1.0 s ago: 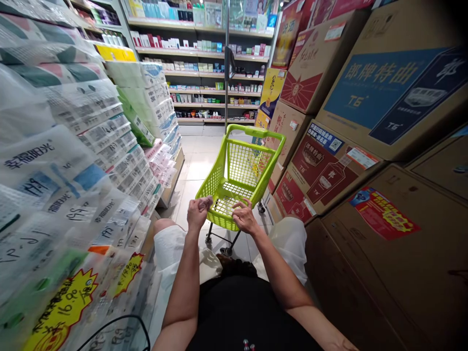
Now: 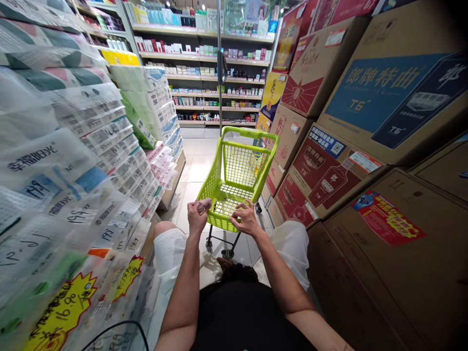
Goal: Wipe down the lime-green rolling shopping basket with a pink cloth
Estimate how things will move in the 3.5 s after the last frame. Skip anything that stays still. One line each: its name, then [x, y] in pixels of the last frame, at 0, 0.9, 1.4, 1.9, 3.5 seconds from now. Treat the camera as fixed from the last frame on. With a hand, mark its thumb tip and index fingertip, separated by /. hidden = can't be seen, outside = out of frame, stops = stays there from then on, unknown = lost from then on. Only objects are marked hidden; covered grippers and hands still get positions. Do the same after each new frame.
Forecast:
pink cloth: [205, 205] [207, 215] [208, 220] [210, 219] [226, 225]
right hand: [229, 219]/[233, 222] [227, 216]/[231, 223] [228, 215]/[233, 223] [231, 210]/[228, 220] [240, 204]/[229, 202]

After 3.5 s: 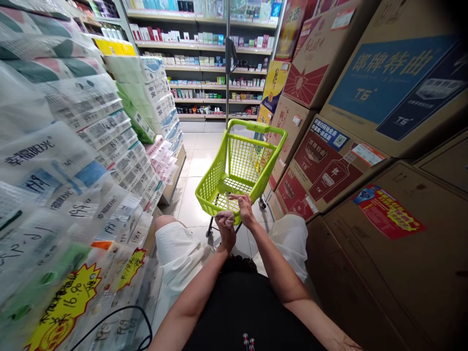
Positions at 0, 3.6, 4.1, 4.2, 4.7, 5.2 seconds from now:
pink cloth: [226, 217] hidden [215, 216] [216, 217] [222, 221] [214, 213]
right hand: [239, 197]/[228, 195] [236, 212]/[245, 215] [237, 216]/[237, 207] [237, 216]/[237, 207] [233, 213]/[232, 210] [231, 211]/[229, 211]

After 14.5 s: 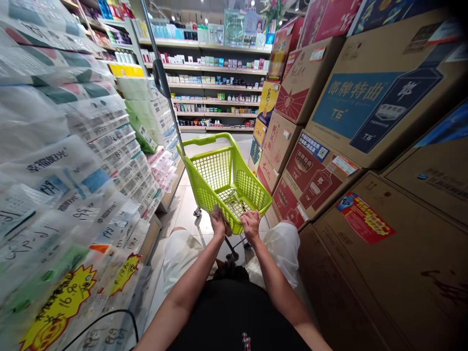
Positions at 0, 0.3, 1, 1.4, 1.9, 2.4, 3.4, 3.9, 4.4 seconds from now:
pink cloth: [219, 214] [225, 213] [239, 210] [220, 196] [217, 191] [204, 181] [189, 173] [181, 169] [186, 177]
right hand: [242, 217]/[238, 222] [243, 217]/[238, 222] [258, 213]/[247, 215] [253, 216]/[244, 217] [248, 214]/[242, 217] [224, 205]/[224, 199] [228, 203]/[226, 197] stops

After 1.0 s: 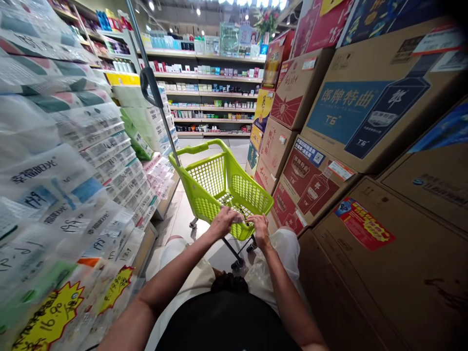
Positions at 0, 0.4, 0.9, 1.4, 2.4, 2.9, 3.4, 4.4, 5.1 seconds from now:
pink cloth: [236, 216] [217, 202] [214, 197] [200, 188] [185, 179] [177, 175] [182, 183] [204, 194] [241, 213]
left hand: [225, 218]/[235, 213] [215, 211]/[225, 204] [212, 207]/[223, 201] [199, 198]/[209, 190] unknown
right hand: [256, 220]/[245, 222] [251, 223]/[241, 223] [245, 221]/[240, 224] [221, 212]/[221, 206] [225, 210]/[223, 204] [226, 209]/[224, 204] [226, 209]/[225, 204] [245, 205]/[239, 204] [266, 204]/[251, 199]

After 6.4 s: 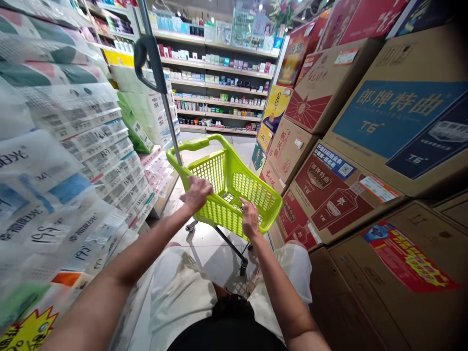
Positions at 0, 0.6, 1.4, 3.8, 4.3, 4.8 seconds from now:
pink cloth: [202, 185] [180, 169] [185, 189] hidden [212, 217] [218, 213]
left hand: [200, 187]/[208, 185] [184, 176]/[190, 171] [189, 194]/[187, 188] unknown
right hand: [246, 206]/[238, 198] [234, 209]/[231, 202] [242, 211]/[236, 207] [237, 213]/[231, 209] [239, 212]/[231, 208] [246, 209]/[235, 209]

